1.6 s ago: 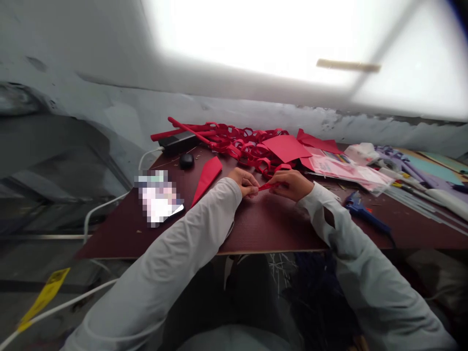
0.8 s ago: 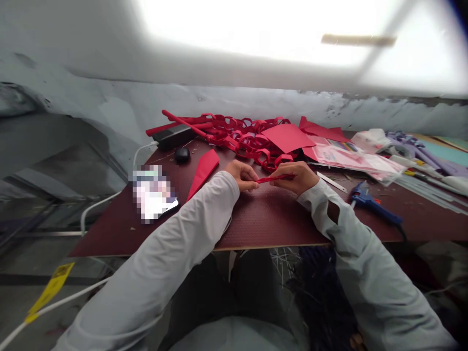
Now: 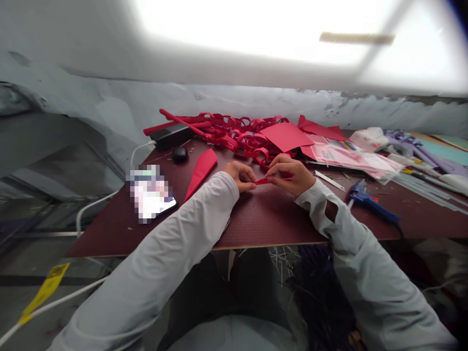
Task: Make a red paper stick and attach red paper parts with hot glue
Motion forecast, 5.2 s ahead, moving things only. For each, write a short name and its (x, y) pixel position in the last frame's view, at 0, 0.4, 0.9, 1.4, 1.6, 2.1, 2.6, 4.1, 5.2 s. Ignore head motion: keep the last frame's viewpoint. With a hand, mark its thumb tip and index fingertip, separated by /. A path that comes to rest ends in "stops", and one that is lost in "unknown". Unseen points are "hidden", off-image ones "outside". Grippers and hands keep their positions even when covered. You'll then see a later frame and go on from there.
thin rolled red paper stick: (269, 179) (266, 180) (263, 179) (263, 178) (265, 178) (266, 180) (262, 179) (266, 173) (266, 169)
left hand: (257, 187)/(256, 184) (256, 186)/(256, 183) (256, 183)/(256, 179) (255, 182)/(261, 179) (254, 182)/(261, 179) (254, 185)/(262, 182) (259, 184)/(260, 178) (262, 177)/(262, 173) (262, 174)/(260, 177)
right hand: (268, 178)/(267, 178) (266, 179)/(267, 182) (266, 180)/(265, 182) (266, 179)/(265, 182) (269, 177)/(267, 180) (265, 179)/(262, 182) (265, 181)/(263, 184) (270, 172)/(267, 169) (274, 167)/(266, 165)

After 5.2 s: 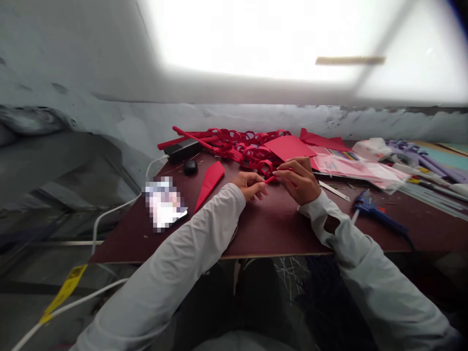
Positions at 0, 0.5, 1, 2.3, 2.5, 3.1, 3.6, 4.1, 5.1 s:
thin rolled red paper stick: (271, 179) (273, 179) (271, 179) (271, 179) (273, 180) (271, 181) (272, 181) (271, 180) (299, 173)
red paper cone: (211, 181) (211, 181) (211, 181) (211, 181) (211, 181) (211, 181) (211, 181) (211, 181) (218, 170)
left hand: (267, 184)/(265, 187) (266, 185)/(270, 181) (263, 186)/(265, 184) (265, 187)/(265, 184) (268, 183)/(267, 185) (267, 184)/(267, 184) (265, 184)/(267, 183) (264, 185)/(264, 182) (224, 176)/(210, 158)
right hand: (279, 178)/(272, 176) (278, 177)/(272, 178) (276, 179)/(272, 177) (276, 179)/(274, 178) (276, 181)/(273, 178) (277, 181)/(273, 178) (277, 181)/(273, 179) (278, 180)/(273, 178) (288, 168)/(287, 166)

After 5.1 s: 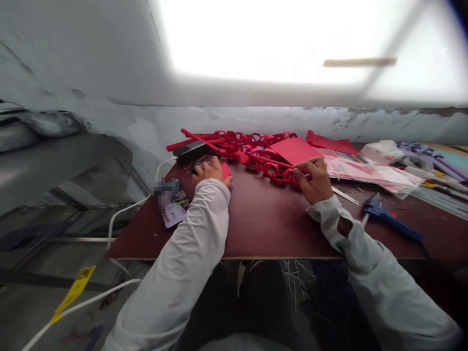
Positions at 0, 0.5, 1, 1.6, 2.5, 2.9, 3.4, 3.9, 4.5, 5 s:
thin rolled red paper stick: (306, 175) (319, 138) (291, 167) (291, 175) (335, 169) (320, 181) (307, 187) (285, 205) (288, 201) (275, 200)
red paper cone: (224, 172) (254, 162) (259, 175) (261, 178) (262, 177) (263, 179) (262, 179) (257, 163) (258, 151) (254, 153)
left hand: (230, 177)/(217, 160) (257, 173)/(251, 153) (263, 179)/(259, 173) (265, 179)/(265, 173) (256, 181)/(264, 173) (267, 182)/(266, 176) (263, 181)/(270, 172) (258, 169)/(271, 163) (265, 167)/(278, 156) (264, 164)/(256, 162)
right hand: (295, 170)/(294, 168) (317, 158)/(315, 155) (299, 170)/(298, 171) (297, 179)/(299, 179) (317, 171)/(323, 168) (294, 183)/(296, 178) (286, 190)/(286, 184) (283, 200)/(275, 192) (275, 179)/(270, 187) (260, 180)/(262, 187)

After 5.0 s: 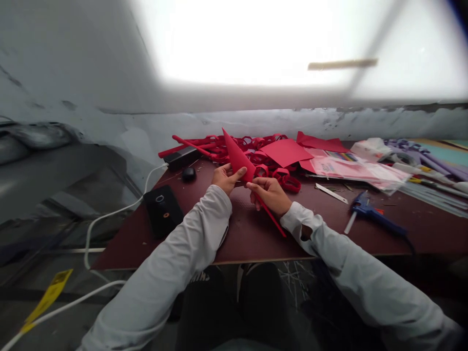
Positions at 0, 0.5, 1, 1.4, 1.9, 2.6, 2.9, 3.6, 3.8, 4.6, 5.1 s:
thin rolled red paper stick: (263, 204) (259, 200) (259, 193) (259, 192) (259, 194) (264, 193) (289, 206) hidden hidden hidden hidden
red paper cone: (238, 159) (229, 158) (225, 156) (221, 151) (221, 150) (216, 158) (228, 161) (251, 180) (253, 180) (261, 180) (264, 191)
left hand: (250, 169)/(244, 166) (243, 166)/(237, 163) (240, 164)/(233, 160) (237, 161)/(230, 156) (236, 160)/(228, 155) (229, 160)/(222, 161) (240, 165)/(234, 165) (261, 187)/(258, 183) (263, 200)/(262, 185) (259, 192)/(254, 172) (261, 198)/(269, 172)
right hand: (246, 185)/(250, 191) (249, 187)/(250, 193) (250, 193)/(250, 194) (254, 196)/(255, 198) (253, 194)/(258, 202) (275, 204)/(280, 211) (302, 217)/(303, 210) (261, 197)/(257, 189) (258, 199)/(254, 189) (277, 189)/(272, 187) (271, 196)/(269, 190)

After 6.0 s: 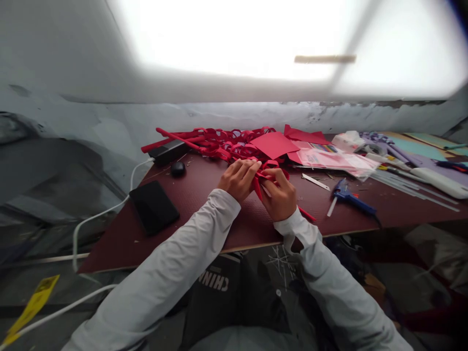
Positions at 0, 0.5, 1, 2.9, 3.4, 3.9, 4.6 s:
thin rolled red paper stick: (302, 212) (302, 212) (273, 192) (284, 196) (284, 196) (284, 196) hidden
red paper cone: (258, 184) (257, 184) (233, 166) (237, 164) (240, 176) (243, 183) (242, 186)
blue hot glue gun: (348, 196) (348, 196) (348, 196) (318, 129) (298, 159) (284, 172) (272, 181)
left hand: (257, 180)/(262, 164) (253, 175)/(260, 170) (232, 164)/(233, 153) (239, 179)/(235, 158) (233, 195)/(240, 175) (238, 196)/(246, 178) (241, 197)/(249, 180)
right hand: (258, 184)/(255, 184) (259, 185)/(255, 185) (277, 193)/(278, 194) (300, 149)/(306, 143) (289, 168)/(285, 154) (271, 186)/(278, 182) (274, 190)/(287, 186)

